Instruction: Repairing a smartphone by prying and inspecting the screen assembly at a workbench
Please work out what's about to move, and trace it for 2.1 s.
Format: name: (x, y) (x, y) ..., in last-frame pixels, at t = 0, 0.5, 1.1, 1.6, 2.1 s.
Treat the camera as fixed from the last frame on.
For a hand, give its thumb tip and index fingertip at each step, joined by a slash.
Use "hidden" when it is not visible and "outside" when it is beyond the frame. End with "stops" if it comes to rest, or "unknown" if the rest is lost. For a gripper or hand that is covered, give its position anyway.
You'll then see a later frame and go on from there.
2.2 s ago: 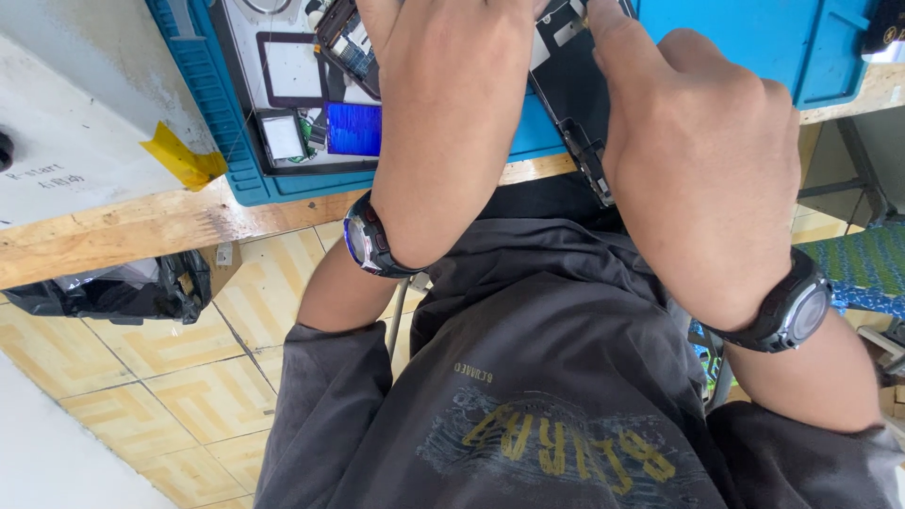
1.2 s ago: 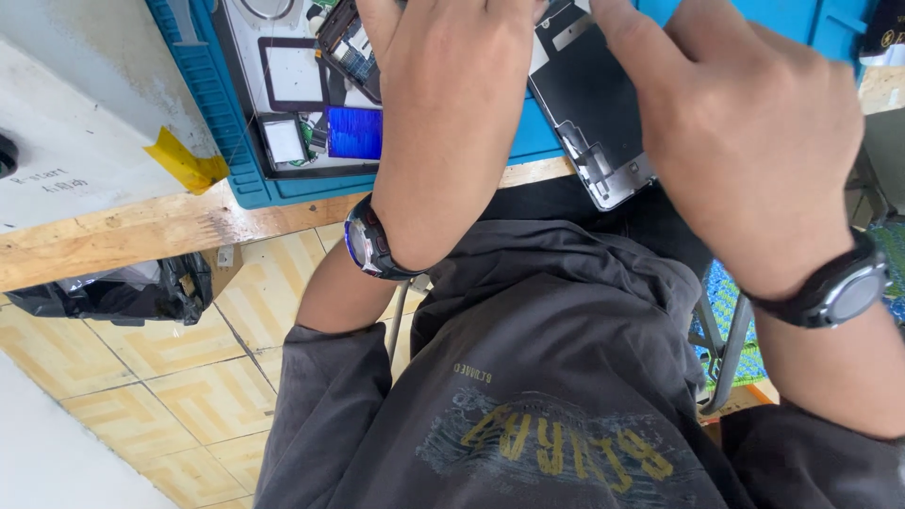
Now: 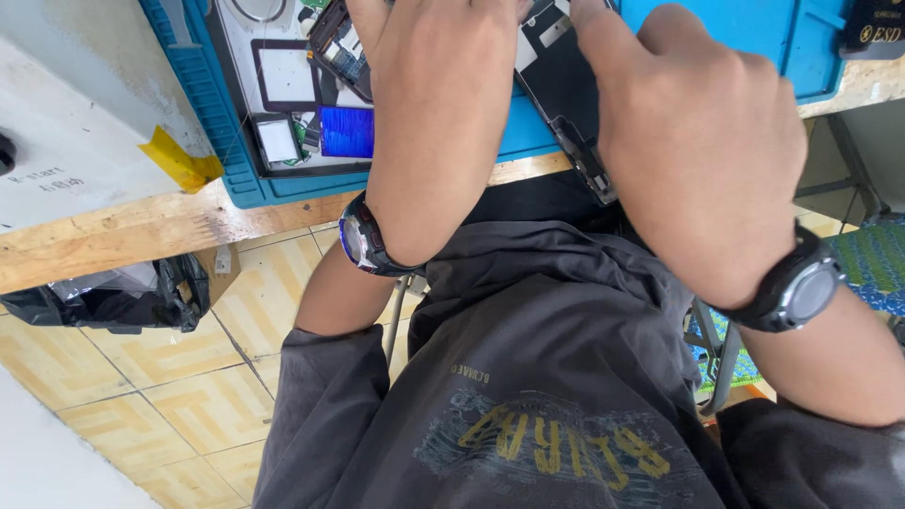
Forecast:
phone screen assembly: (570, 88) (565, 86) (555, 76) (564, 84) (562, 87)
left hand: (469, 26)/(460, 25) (473, 1)/(492, 28) outside/(488, 22) (466, 7)/(475, 29) (463, 54)/(433, 52)
right hand: (629, 67)/(591, 5) (626, 59)/(585, 2) (598, 65)/(579, 6) (596, 43)/(597, 20) (606, 51)/(590, 8)

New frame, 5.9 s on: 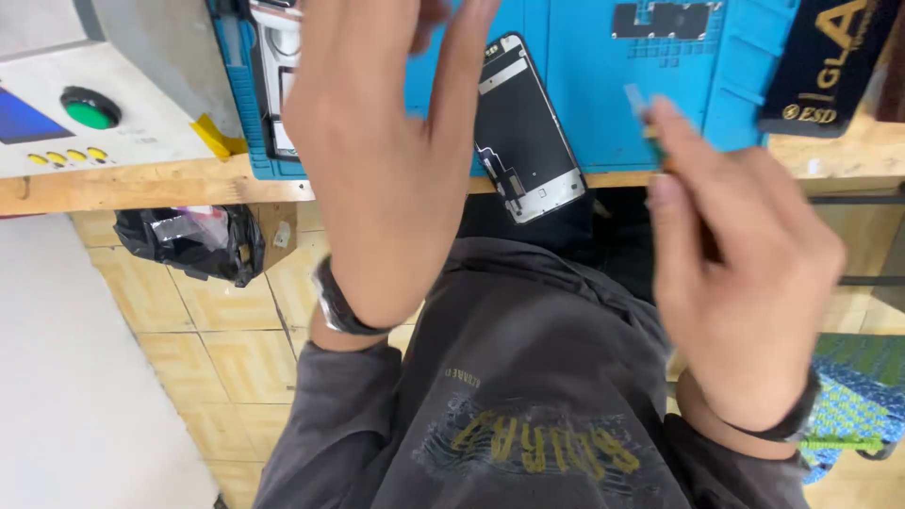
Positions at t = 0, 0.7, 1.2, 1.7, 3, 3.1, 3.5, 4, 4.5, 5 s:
phone screen assembly: (523, 130) (482, 97) (484, 100) (477, 105) (471, 109) stops
thin pry blade tool: (653, 134) (488, 50) (490, 55) (486, 53) hidden hidden hidden hidden hidden hidden
right hand: (674, 162)/(677, 102) (514, 91)/(505, 46) (517, 89)/(506, 48) (508, 85)/(502, 43) (499, 87)/(483, 67) (497, 85)/(483, 64) (501, 85)/(486, 62) (525, 93)/(493, 62) stops

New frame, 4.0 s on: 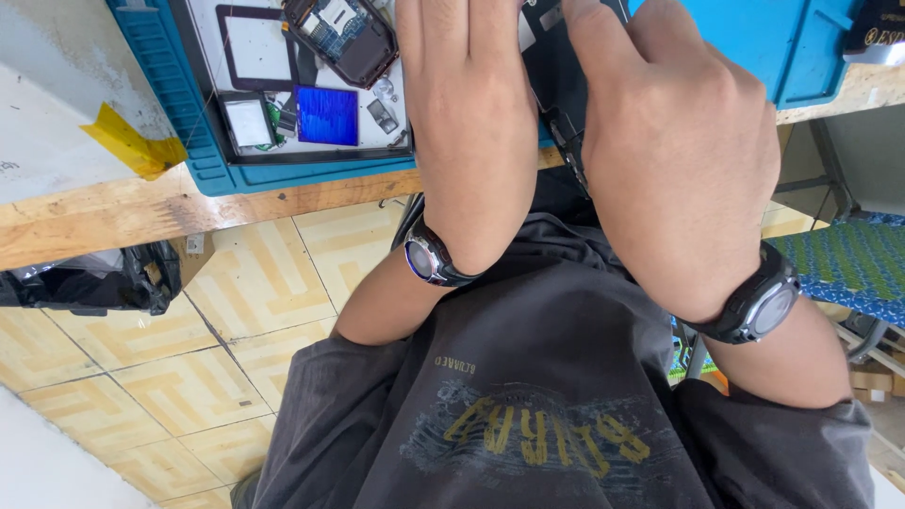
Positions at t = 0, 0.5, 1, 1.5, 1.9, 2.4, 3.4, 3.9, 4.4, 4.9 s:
left hand: (475, 39)/outside (468, 46)/outside (474, 45)/outside (470, 41)/outside (476, 30)/outside (483, 20)/outside (492, 8)/outside outside outside (490, 1)/outside
right hand: (623, 45)/(579, 1) (622, 50)/outside (628, 50)/outside (629, 54)/outside (622, 51)/outside (604, 42)/outside (608, 42)/outside (616, 44)/outside (609, 46)/outside (635, 34)/outside

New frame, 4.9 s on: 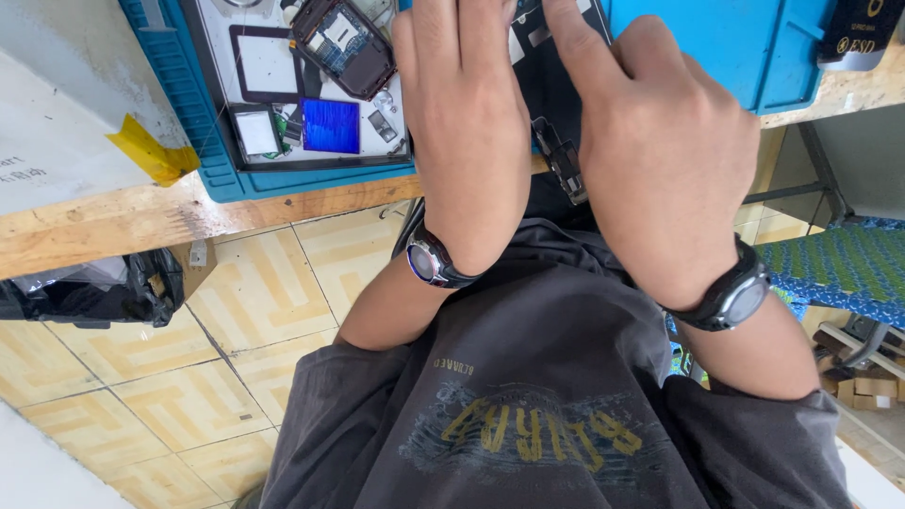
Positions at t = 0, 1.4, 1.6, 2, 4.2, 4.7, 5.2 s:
phone screen assembly: (553, 91) (556, 92) (554, 92) (548, 91) (603, 76) (632, 34) (815, 36)
left hand: (480, 19)/outside (497, 0)/(508, 6) (492, 3)/(510, 2) (493, 4)/(509, 10) outside outside (745, 133)/(821, 72)
right hand: (616, 47)/outside (593, 53)/outside (604, 61)/(553, 2) (602, 57)/outside unknown

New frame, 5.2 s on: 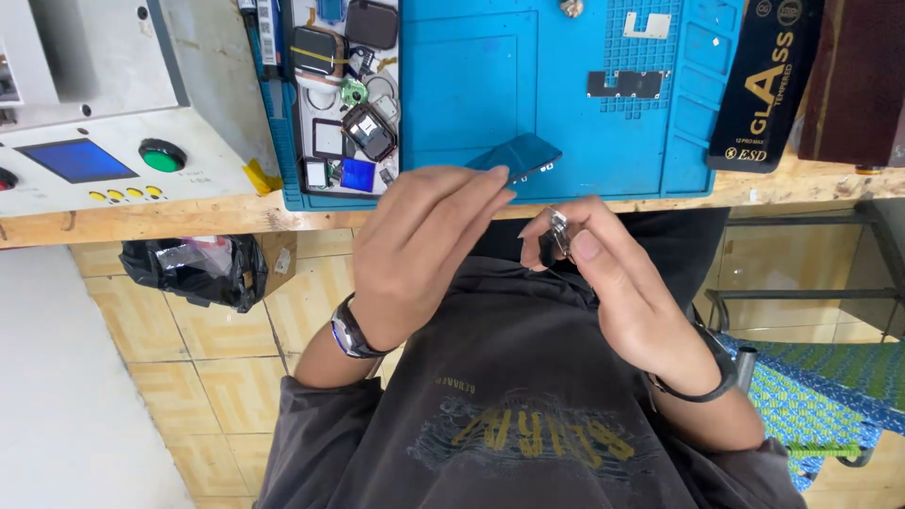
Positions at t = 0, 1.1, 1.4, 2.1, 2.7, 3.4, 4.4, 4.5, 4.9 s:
phone screen assembly: (515, 158) (504, 188) (498, 190) (490, 190) (495, 196) (494, 189) (497, 193) (500, 193) (508, 190)
black-handled cutting pliers: (556, 238) (532, 252) (528, 253) (525, 250) (517, 243) (510, 236) (515, 236) (518, 236) (527, 233)
left hand: (507, 198)/(501, 173) (491, 251)/(499, 235) (488, 249)/(495, 237) (481, 258)/(486, 239) (475, 229)/(479, 226) (483, 231)/(481, 225) (498, 235)/(488, 222) (502, 237)/(494, 221) (508, 243)/(501, 222)
right hand: (580, 234)/(529, 244) (543, 260)/(529, 257) (541, 257)/(527, 259) (540, 252)/(523, 257) (528, 239)/(505, 249) (517, 246)/(502, 242) (524, 246)/(509, 249) (527, 243)/(514, 258) (551, 230)/(529, 256)

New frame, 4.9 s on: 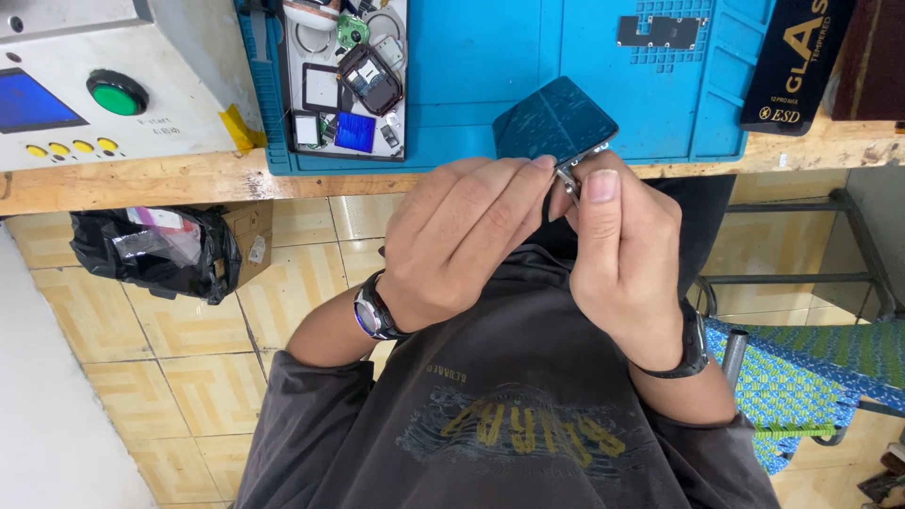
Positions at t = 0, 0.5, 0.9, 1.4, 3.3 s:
phone screen assembly: (554, 124) (553, 122) (560, 121) (526, 133) (544, 131)
black-handled cutting pliers: (566, 184) (565, 180) (568, 179) (661, 172) (640, 112)
left hand: (551, 191)/(545, 164) (544, 189)/(542, 163) (543, 176)/(545, 161) (477, 90)/(480, 80) (518, 52)/(512, 65)
right hand: (601, 175)/(563, 214) (597, 172)/(565, 214) (600, 170)/(563, 213) (607, 159)/(607, 108) (621, 99)/(631, 75)

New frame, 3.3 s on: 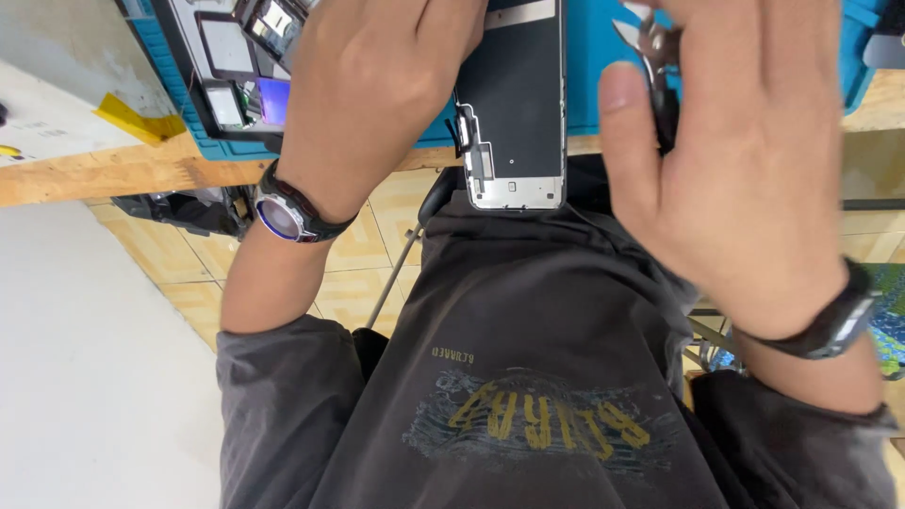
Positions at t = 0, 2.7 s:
black-handled cutting pliers: (659, 73) (686, 19)
right hand: (625, 56)/(651, 1) outside

